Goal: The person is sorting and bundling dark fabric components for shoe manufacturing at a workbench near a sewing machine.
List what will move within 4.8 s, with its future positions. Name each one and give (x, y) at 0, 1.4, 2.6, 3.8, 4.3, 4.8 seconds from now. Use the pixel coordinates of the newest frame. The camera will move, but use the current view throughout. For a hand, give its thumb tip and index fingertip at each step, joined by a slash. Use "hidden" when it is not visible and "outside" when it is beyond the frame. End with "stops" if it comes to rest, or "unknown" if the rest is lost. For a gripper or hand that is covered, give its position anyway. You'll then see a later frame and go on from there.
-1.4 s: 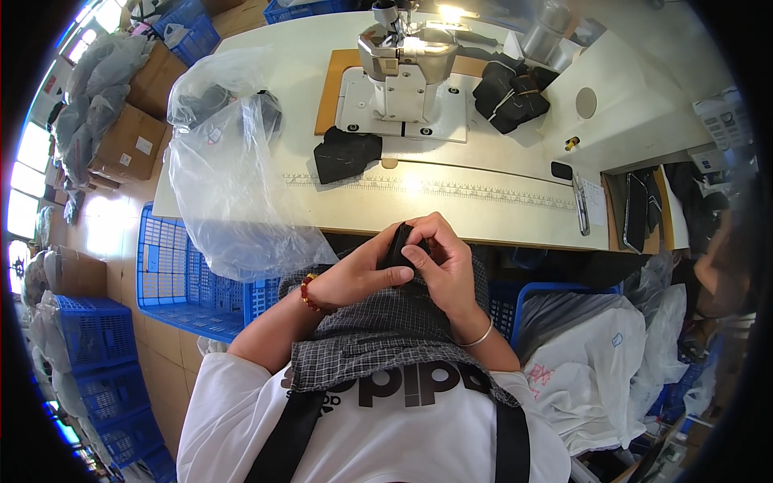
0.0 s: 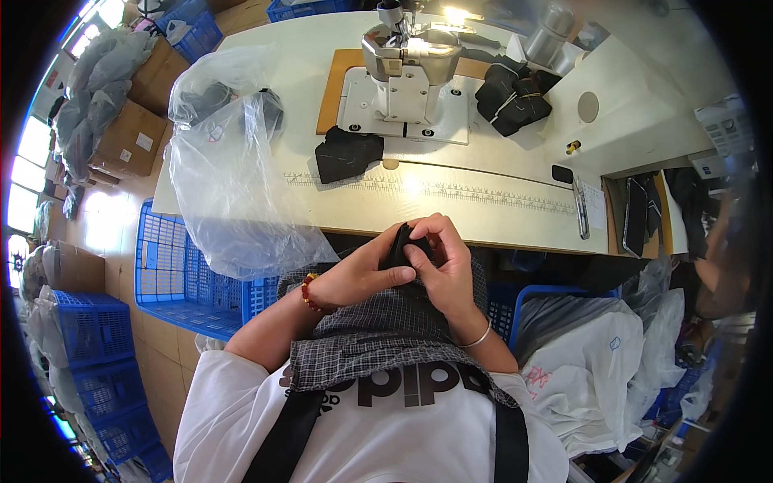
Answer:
small stack of black fabric pieces: (402, 245) (389, 245) (409, 192) (415, 194) (404, 199) (412, 198)
left hand: (416, 274)/(421, 234) (379, 252)/(397, 239) (403, 195)/(408, 155) (411, 199)/(406, 182) (397, 206)/(396, 189) (401, 206)/(397, 187)
right hand: (402, 248)/(408, 243) (399, 247)/(395, 231) (423, 194)/(418, 188) (422, 194)/(423, 193) (416, 198)/(417, 197) (414, 203)/(420, 198)

